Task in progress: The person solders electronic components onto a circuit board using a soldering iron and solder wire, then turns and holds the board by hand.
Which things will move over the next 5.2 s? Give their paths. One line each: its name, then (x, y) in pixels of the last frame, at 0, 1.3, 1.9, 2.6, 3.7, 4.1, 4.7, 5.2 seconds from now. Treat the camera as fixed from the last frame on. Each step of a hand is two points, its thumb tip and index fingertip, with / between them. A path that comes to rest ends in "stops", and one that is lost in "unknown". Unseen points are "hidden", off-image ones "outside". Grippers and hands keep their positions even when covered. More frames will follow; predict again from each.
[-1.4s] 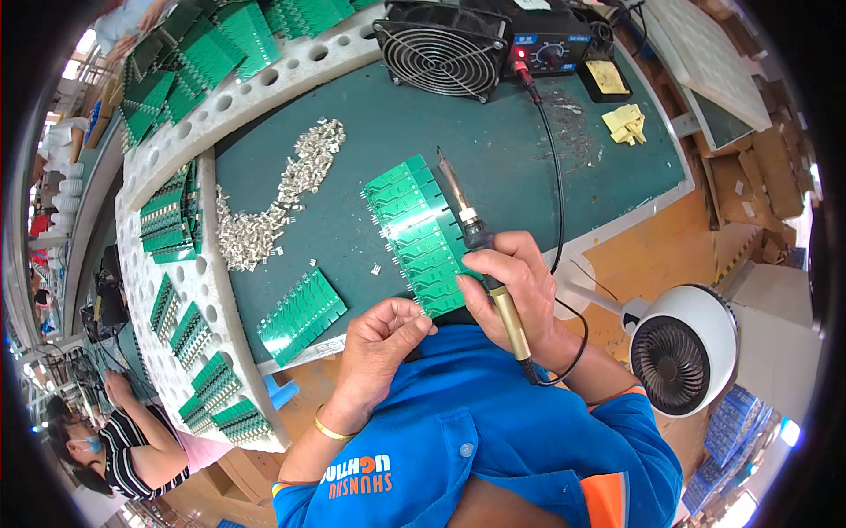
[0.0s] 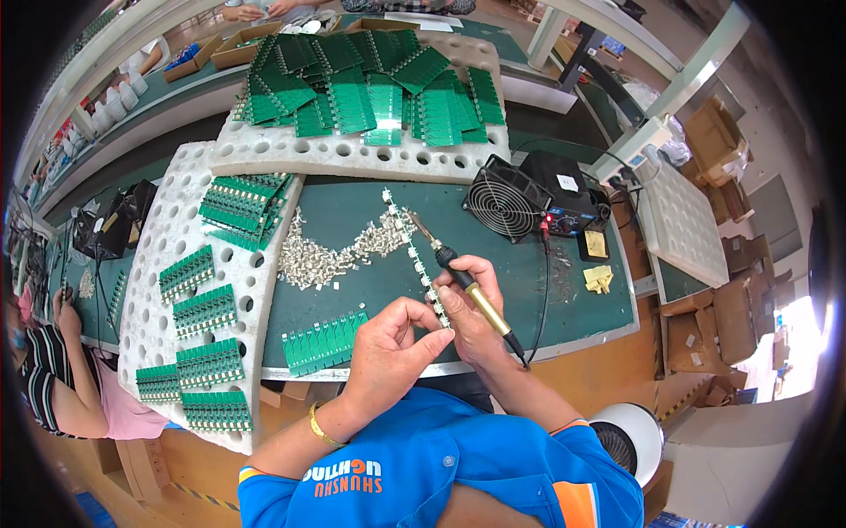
soldering iron: (453, 267) (454, 259) (474, 259) (469, 264) (497, 129) (471, 54) (495, 49) (454, 271)
green circuit board panel: (418, 260) (405, 256) (406, 249) (399, 247) (444, 109) (425, 57) (442, 77) hidden
left hand: (451, 334)/(434, 329) (442, 326)/(425, 322) (428, 329)/(411, 323) (409, 325)/(399, 321) (359, 323)/(361, 312) (320, 364)/(323, 359) (320, 381)/(294, 357) (304, 375)/(284, 357)
right hand: (442, 291)/(451, 263) (438, 285)/(453, 254) (443, 282)/(468, 256) (440, 285)/(458, 267) (470, 130)/(480, 113) (446, 49)/(455, 36) (451, 52)/(453, 41) (438, 292)/(436, 280)

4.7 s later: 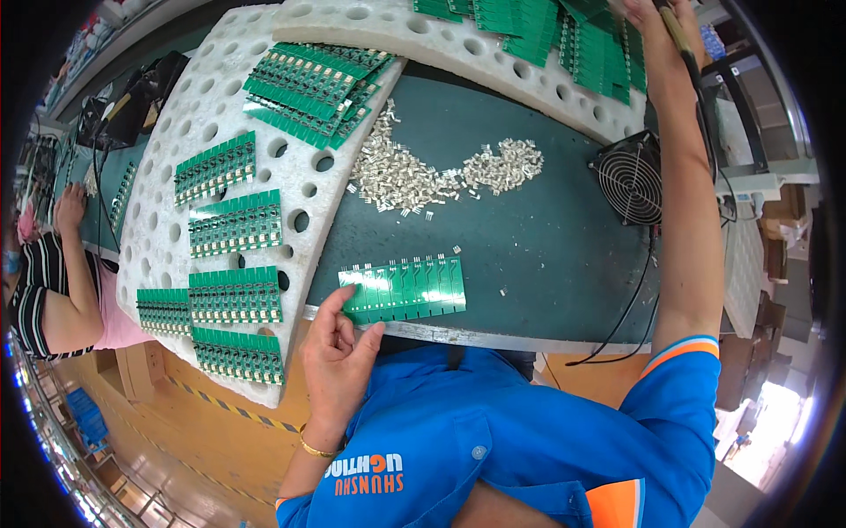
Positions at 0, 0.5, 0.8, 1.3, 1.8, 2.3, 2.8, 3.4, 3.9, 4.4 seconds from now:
soldering iron: (668, 16) (587, 251) (504, 294) (520, 280) (493, 284) (513, 275) (537, 257) (544, 239) (545, 226) (547, 286)
green circuit board panel: (402, 289) (392, 287) (390, 288) (391, 289) (412, 293) (439, 291) (465, 281) (491, 274) (500, 263) (514, 259)
left hand: (369, 331)/(339, 296) (348, 318)/(323, 291) (345, 317)/(323, 291) (339, 320)/(329, 305) (353, 328)/(351, 318) (380, 344)/(382, 327) (418, 348)/(423, 330) (466, 350)/(472, 338) (491, 346)/(496, 336) (491, 341)/(510, 343)
right hand: outside (555, 266)/(568, 258) (479, 320)/(495, 306) (494, 300)/(509, 286) (469, 309)/(480, 294) (488, 296)/(503, 281) (512, 277)/(528, 260) (522, 260)/(538, 240) (525, 249)/(539, 228) (518, 308)/(541, 294)

